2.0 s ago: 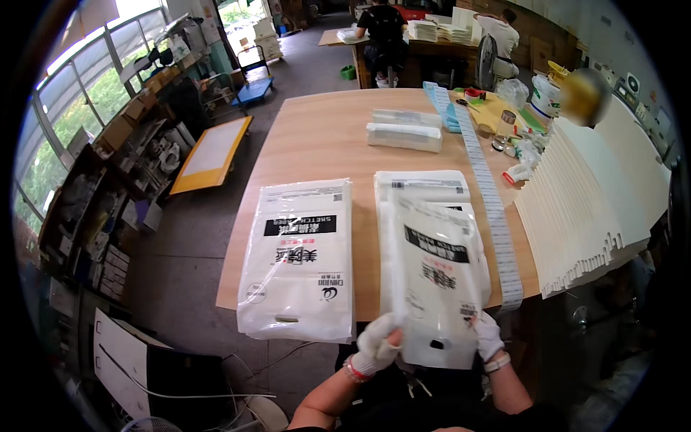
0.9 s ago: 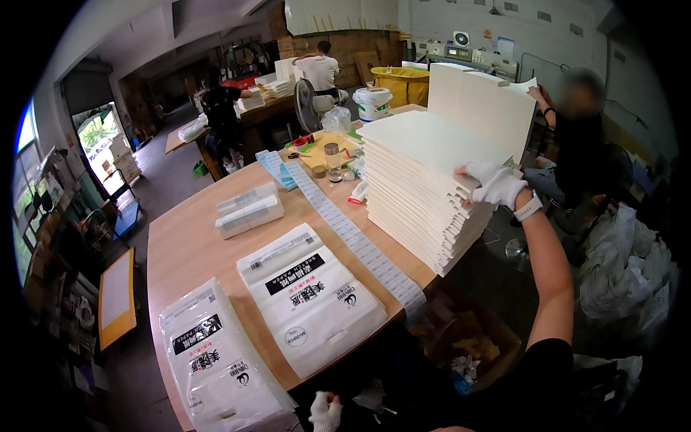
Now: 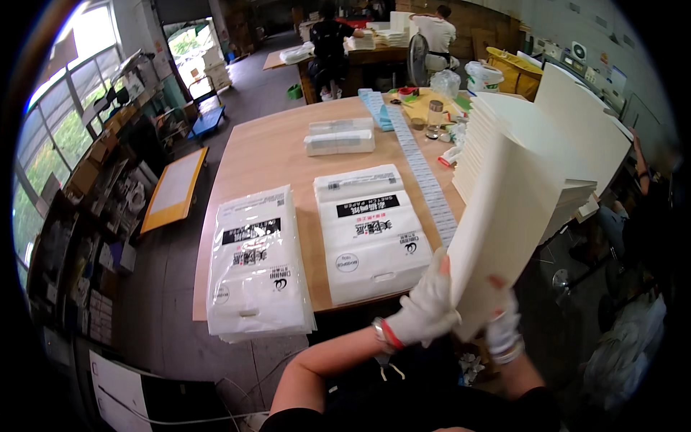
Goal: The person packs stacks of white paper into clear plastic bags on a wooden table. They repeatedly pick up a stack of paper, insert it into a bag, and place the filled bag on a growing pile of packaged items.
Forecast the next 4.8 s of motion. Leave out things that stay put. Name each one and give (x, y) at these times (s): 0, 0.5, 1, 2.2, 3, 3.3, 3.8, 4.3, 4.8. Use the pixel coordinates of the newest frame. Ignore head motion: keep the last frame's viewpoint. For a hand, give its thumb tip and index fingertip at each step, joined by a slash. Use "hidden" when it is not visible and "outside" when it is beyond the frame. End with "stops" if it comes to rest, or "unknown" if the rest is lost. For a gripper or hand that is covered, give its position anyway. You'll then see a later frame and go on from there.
printed plastic bag: (374, 233) (374, 233) (366, 212) (404, 256) (407, 256) (393, 258) (388, 263) (387, 259) (384, 264)
bundle of white paper: (502, 227) (467, 270) (422, 280) hidden hidden hidden hidden hidden hidden
long strip of labels: (421, 173) (421, 173) (421, 173) (421, 173) (421, 173) (421, 173) (443, 196) (439, 191) (424, 175)
small barcode sticker: hidden hidden hidden hidden hidden hidden hidden (473, 271) (403, 229)
left hand: (460, 304)/(448, 255) (393, 272)/(387, 275) (420, 230)/(420, 228) (407, 316)/(406, 310) (369, 316)/(369, 311) (355, 326)/(357, 328) (377, 343)/(378, 332) (462, 268)/(460, 271) (438, 297)/(436, 289)
right hand: (497, 301)/(490, 276) (476, 323)/(484, 313) (420, 281)/(429, 274) (407, 320)/(404, 310) (459, 316)/(468, 306) (437, 292)/(439, 294) (470, 284)/(474, 281) (487, 272)/(482, 267) (414, 227)/(411, 227)

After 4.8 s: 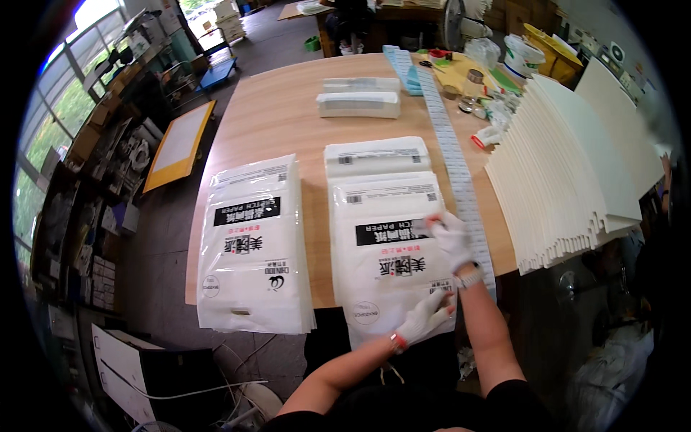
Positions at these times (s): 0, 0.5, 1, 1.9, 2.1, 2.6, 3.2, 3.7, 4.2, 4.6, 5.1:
printed plastic bag: (393, 259) (394, 260) (394, 260) (400, 262) (399, 265) (247, 238) (254, 244) stops
bundle of white paper: (588, 151) (588, 151) (588, 151) (588, 151) (588, 151) (588, 151) (593, 150) (571, 227) (540, 267) (503, 284) (436, 292)
small barcode sticker: (421, 225) (361, 199) (360, 199) (361, 197) hidden hidden hidden hidden hidden hidden hidden
left hand: (449, 307)/(448, 296) (339, 349)/(335, 343) (347, 348)/(344, 341) (362, 335)/(369, 331) (358, 329)/(359, 327) (200, 300)/(207, 293) (361, 342)/(361, 337) (561, 266)/(562, 265) (467, 354)/(486, 324) (400, 265)/(391, 264) (439, 228)/(436, 225)
right hand: (434, 223)/(430, 222) (369, 194)/(367, 196) (368, 194)/(367, 195) (440, 238)/(445, 234) (444, 302)/(440, 298) (287, 277)/(301, 274) (609, 209)/(618, 180) (587, 314)/(591, 308) (482, 327)/(503, 312) (491, 346)/(503, 331) (428, 297)/(434, 285)

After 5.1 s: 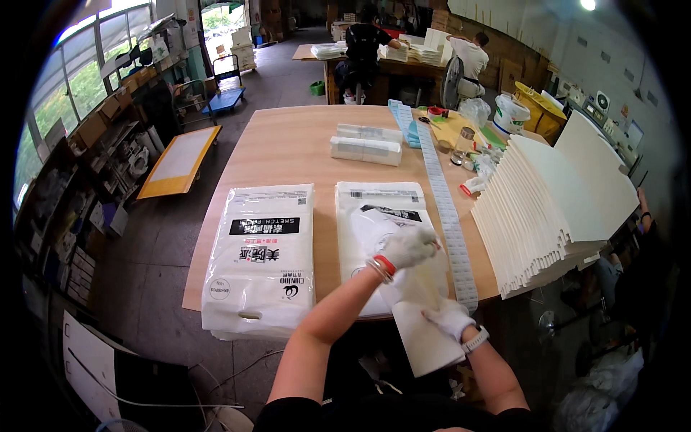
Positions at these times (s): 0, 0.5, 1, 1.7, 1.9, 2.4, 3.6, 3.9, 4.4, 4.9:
printed plastic bag: (391, 243) (428, 204) (409, 262) (403, 272) (402, 278) (402, 272) stops
long strip of labels: (439, 194) (439, 194) (439, 194) (439, 194) (450, 218) (456, 223) (446, 203) stops
small barcode sticker: hidden hidden hidden hidden hidden hidden (399, 232) (367, 222) stops
left hand: (435, 248)/(432, 247) (400, 291)/(396, 275) (404, 324)/(403, 323) (355, 345)/(355, 345) (360, 359)/(362, 353) (470, 309)/(468, 312) (417, 328)/(415, 319) (339, 359)/(335, 355) (347, 358)/(344, 356) (356, 355)/(351, 351)
right hand: (423, 311)/(427, 303) (435, 274)/(439, 264) (411, 316)/(412, 310) (451, 342)/(457, 335) (466, 315)/(472, 312) (487, 310)/(486, 301) (406, 230)/(402, 230) (372, 220)/(372, 222) stops

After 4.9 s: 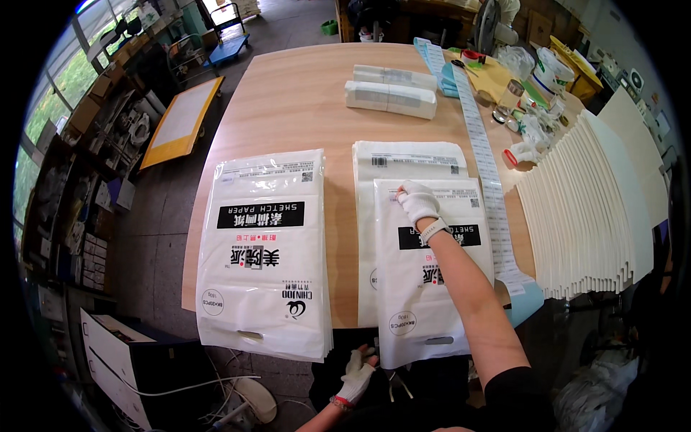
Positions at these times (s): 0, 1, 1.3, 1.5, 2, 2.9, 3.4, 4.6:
printed plastic bag: (430, 270) (275, 238) (257, 244) (265, 249) stops
printed plastic bag: (367, 240) (367, 240) (367, 240) (367, 240) (367, 240) (367, 240) (421, 238) (467, 216)
bundle of white paper: (618, 181) (618, 181) (618, 181) (618, 181) (621, 182) (559, 283) (468, 313) (466, 300)
left hand: (375, 357)/(369, 349) (212, 322)/(220, 302) (200, 314)/(205, 299) (232, 324)/(239, 318) (434, 353)/(431, 348) (483, 380)/(504, 353) (439, 259)/(429, 262) (432, 311)/(433, 303)
right hand: (400, 194)/(401, 194) (350, 290)/(349, 286) (308, 301)/(318, 295) (420, 310)/(419, 307) (637, 258)/(635, 254) (511, 355)/(523, 340) (481, 379)/(492, 365) (504, 253)/(485, 261)

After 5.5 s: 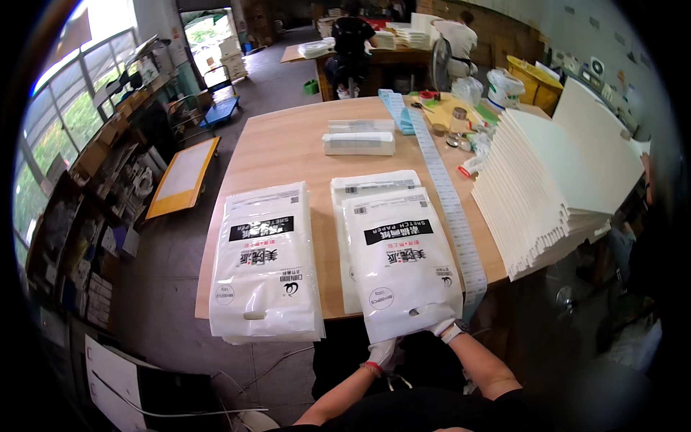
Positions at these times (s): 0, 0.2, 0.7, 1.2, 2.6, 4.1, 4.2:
printed plastic bag: (404, 261) (396, 267) (392, 271) (392, 271) (392, 271) (254, 262) (252, 264)
long strip of labels: (443, 189) (443, 189) (455, 202) (460, 201) (435, 187) stops
small barcode sticker: hidden hidden hidden (488, 292) (361, 222) hidden hidden
left hand: (394, 333)/(393, 331) (361, 342)/(358, 337) (449, 315)/(451, 311) (480, 294)/(479, 295) (349, 352)/(348, 350) (203, 310)/(211, 307) (203, 314)/(210, 312)
right hand: (416, 319)/(412, 312) (438, 338)/(437, 334) (483, 296)/(486, 289) (493, 300)/(493, 292) (365, 218)/(365, 220) (299, 286)/(302, 289) (291, 289)/(297, 292)

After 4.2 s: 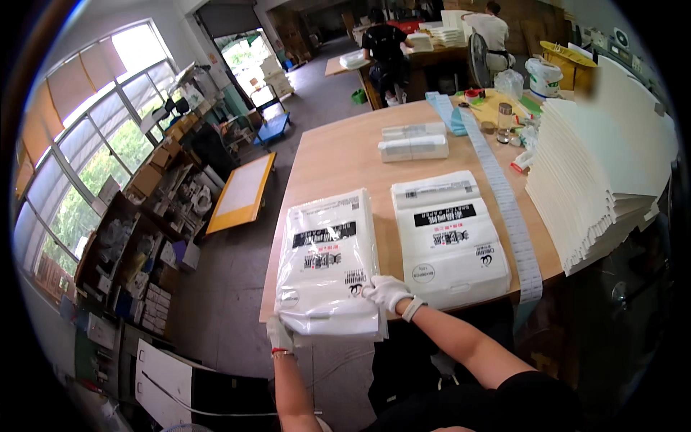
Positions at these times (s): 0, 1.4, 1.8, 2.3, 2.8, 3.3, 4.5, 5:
printed plastic bag: (450, 242) (450, 242) (450, 242) (453, 239) (450, 234) (448, 237) (490, 230) (475, 260)
bundle of white paper: (599, 146) (585, 232) (576, 255) (529, 294) (496, 312) (504, 302) (511, 308) hidden
left hand: (274, 312)/(281, 311) (569, 266)/(574, 256) (530, 345)/(541, 308) (467, 285)/(463, 277) (470, 230)/(463, 238) (474, 225)/(473, 229) (483, 314)/(476, 312) (466, 335)/(459, 332)
right hand: (364, 287)/(369, 291) (629, 263)/(625, 259) (541, 312)/(553, 294) (535, 339)/(546, 328) (509, 347)/(521, 341) (504, 319)/(516, 316) (502, 268)/(512, 268) (483, 314)/(484, 309)

